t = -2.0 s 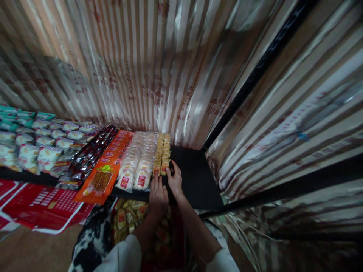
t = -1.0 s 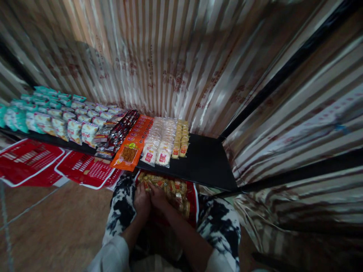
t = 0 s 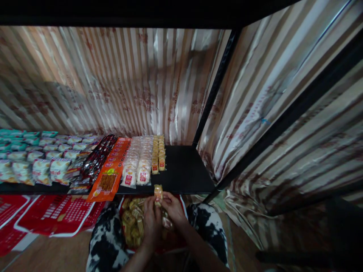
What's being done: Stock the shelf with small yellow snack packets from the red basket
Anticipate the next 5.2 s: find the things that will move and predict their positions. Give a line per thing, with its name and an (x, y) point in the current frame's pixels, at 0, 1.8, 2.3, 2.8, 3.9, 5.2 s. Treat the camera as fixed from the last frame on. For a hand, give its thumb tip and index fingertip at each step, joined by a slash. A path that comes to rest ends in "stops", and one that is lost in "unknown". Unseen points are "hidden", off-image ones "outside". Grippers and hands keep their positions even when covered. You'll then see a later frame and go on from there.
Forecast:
small yellow snack packet: (158, 192) (165, 145) (165, 144) stops
right hand: (158, 199)/(159, 196) (168, 146)/(168, 144) unknown

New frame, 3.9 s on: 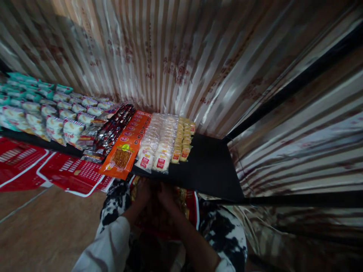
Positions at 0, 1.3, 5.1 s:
small yellow snack packet: hidden (179, 198) (193, 131)
left hand: (148, 185)/(152, 180) (169, 191)/(171, 195) (162, 196)/(164, 191)
right hand: (159, 188)/(156, 181) (187, 193)/(182, 191) (171, 197)/(164, 192)

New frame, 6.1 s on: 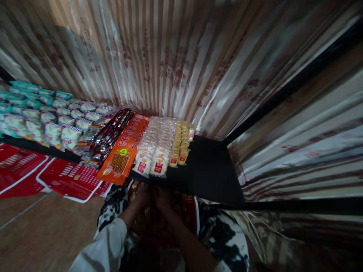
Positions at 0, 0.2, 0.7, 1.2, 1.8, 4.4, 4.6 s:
small yellow snack packet: hidden hidden (171, 208) (186, 200) (204, 184) (191, 138) (191, 138)
right hand: (157, 191)/(152, 187) (161, 197)/(157, 192) (180, 212)/(174, 206) (192, 204)/(191, 198) (203, 188)/(206, 179) (200, 159)/(199, 152) (198, 172)/(196, 163)

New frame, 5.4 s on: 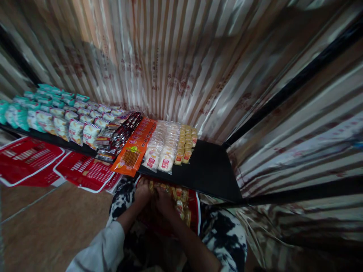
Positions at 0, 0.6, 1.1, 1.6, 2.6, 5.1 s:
small yellow snack packet: hidden hidden (155, 189) (177, 197) (202, 190) (193, 144)
left hand: (147, 187)/(148, 182) (145, 181)/(145, 180) (149, 191)/(152, 186) (168, 200)/(173, 194) (199, 190)/(197, 186) (197, 152)/(197, 148)
right hand: (157, 196)/(153, 187) (156, 191)/(154, 182) (162, 191)/(160, 183) (181, 198)/(181, 196) unknown

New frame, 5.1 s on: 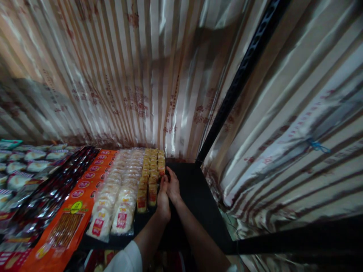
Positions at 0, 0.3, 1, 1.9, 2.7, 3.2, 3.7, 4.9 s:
small yellow snack packet: hidden hidden hidden hidden outside outside (158, 264) (172, 193)
left hand: (165, 183)/(165, 176) (167, 186)/(167, 179) outside/(147, 270) outside outside outside outside/(151, 270) (170, 216)/(173, 200)
right hand: (166, 177)/(165, 168) (168, 179)/(167, 171) (149, 262)/(143, 248) outside outside outside/(162, 269) (170, 261)/(167, 250) (172, 199)/(172, 191)

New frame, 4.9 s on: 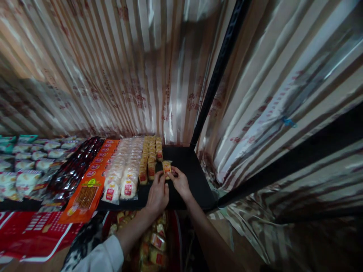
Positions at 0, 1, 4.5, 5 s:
small yellow snack packet: (167, 168) (160, 157) (158, 160) (158, 160)
small yellow snack packet: hidden hidden (144, 225) (158, 203)
left hand: (166, 183)/(168, 173) (165, 167)/(161, 162) (140, 240)/(142, 226) (154, 221)/(155, 206)
right hand: (168, 173)/(168, 168) (162, 161)/(162, 156) (147, 230)/(147, 222) (161, 212)/(160, 201)

